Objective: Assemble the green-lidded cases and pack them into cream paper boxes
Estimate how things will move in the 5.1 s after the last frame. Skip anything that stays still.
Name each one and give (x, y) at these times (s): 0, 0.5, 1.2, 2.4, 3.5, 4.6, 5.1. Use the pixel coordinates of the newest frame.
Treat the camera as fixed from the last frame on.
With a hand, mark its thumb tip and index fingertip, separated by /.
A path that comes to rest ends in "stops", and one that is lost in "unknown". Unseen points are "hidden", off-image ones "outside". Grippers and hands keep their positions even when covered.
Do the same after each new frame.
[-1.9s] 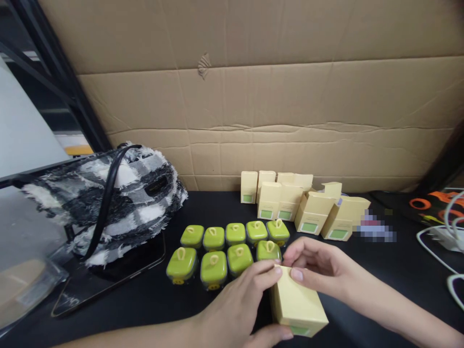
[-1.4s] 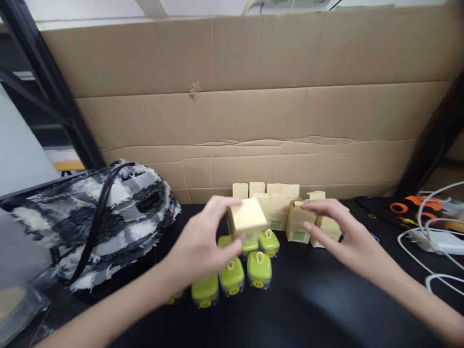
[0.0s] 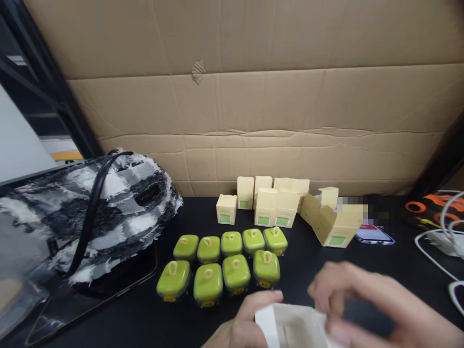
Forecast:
cream paper box: (294, 329) (311, 334) (304, 325) (297, 323) (291, 320) (209, 206) (209, 206)
cream paper box: (286, 210) (286, 210) (286, 210) (286, 210) (286, 210) (296, 209) (289, 304)
green-lidded case: (266, 269) (262, 270) (296, 250) hidden hidden hidden hidden
left hand: outside/(280, 336) outside/(281, 303) outside/(269, 329) (277, 340)/(288, 308) outside/(281, 287) (221, 201)/(202, 160) (266, 336)/(272, 289)

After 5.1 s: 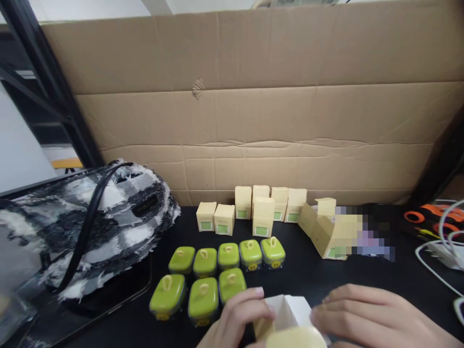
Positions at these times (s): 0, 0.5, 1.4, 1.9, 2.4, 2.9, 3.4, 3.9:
cream paper box: (289, 324) (298, 335) (294, 342) (299, 343) (298, 341) (298, 342) (298, 342) (231, 248)
green-lidded case: (273, 252) (273, 252) (300, 338) (305, 346) hidden hidden hidden hidden
left hand: outside/(270, 307) outside/(267, 306) outside outside/(285, 343) outside/(263, 312) outside/(270, 315) outside/(275, 317) (221, 270)/(227, 212)

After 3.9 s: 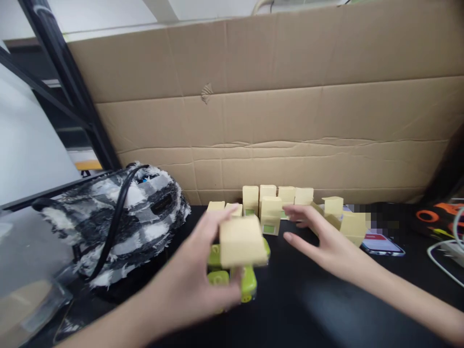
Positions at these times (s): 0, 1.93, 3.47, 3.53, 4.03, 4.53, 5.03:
cream paper box: (243, 243) (198, 216) stops
cream paper box: (270, 217) hidden (305, 323) (305, 324) (303, 327) (303, 328) (312, 308)
right hand: (287, 232)/(284, 212) (261, 260)/(257, 239) (300, 297)/(286, 282) (299, 297)/(285, 286) (298, 302)/(282, 291) unknown

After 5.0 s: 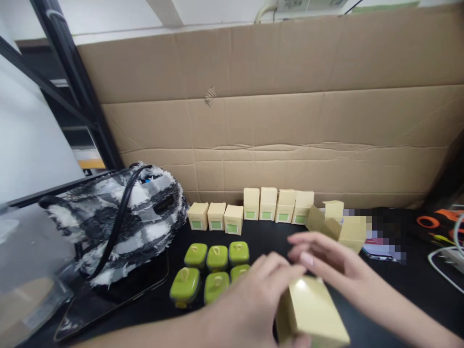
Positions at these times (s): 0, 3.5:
cream paper box: (310, 311) (253, 221)

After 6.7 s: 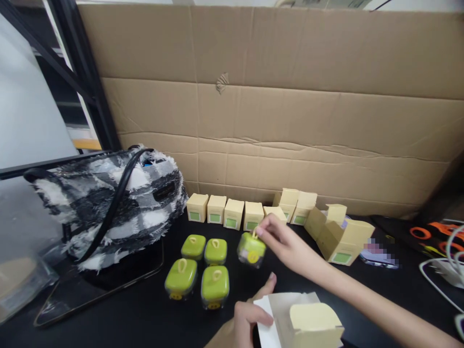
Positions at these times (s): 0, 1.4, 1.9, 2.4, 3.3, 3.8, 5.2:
cream paper box: (299, 322) (297, 326) (297, 327) (293, 225) (299, 224) stops
cream paper box: (347, 244) (347, 244) (347, 244) (347, 244) (327, 314) outside (315, 310)
green-lidded case: (215, 286) (215, 286) (215, 286) (215, 286) (228, 301) (360, 290) (299, 307)
right hand: (258, 228)/(261, 236) (302, 300)/(286, 301) outside/(291, 314) (296, 223)/(294, 220) (335, 342)/(322, 319) outside/(303, 323) outside/(315, 311)

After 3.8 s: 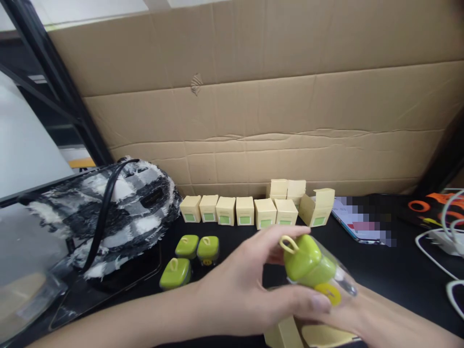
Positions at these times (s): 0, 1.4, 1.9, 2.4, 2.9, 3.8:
cream paper box: (301, 333) (278, 294) (274, 290) (273, 294) (268, 256) (265, 241)
cream paper box: (315, 210) (315, 210) (315, 210) (315, 210) (315, 210) (290, 304)
green-lidded case: (318, 271) (275, 292) hidden hidden hidden (246, 265)
green-lidded case: (208, 250) (208, 250) (208, 250) (208, 250) (217, 254) (246, 266)
left hand: (322, 310)/(311, 233) (257, 303)/(264, 265) (262, 334)/(257, 264) (266, 334)/(270, 273) (240, 271)/(240, 231) (252, 299)/(243, 245)
right hand: outside/(274, 306) (307, 336)/(288, 295) (297, 314)/(282, 273) (297, 324)/(278, 280) (278, 263)/(266, 244) (301, 320)/(306, 287)

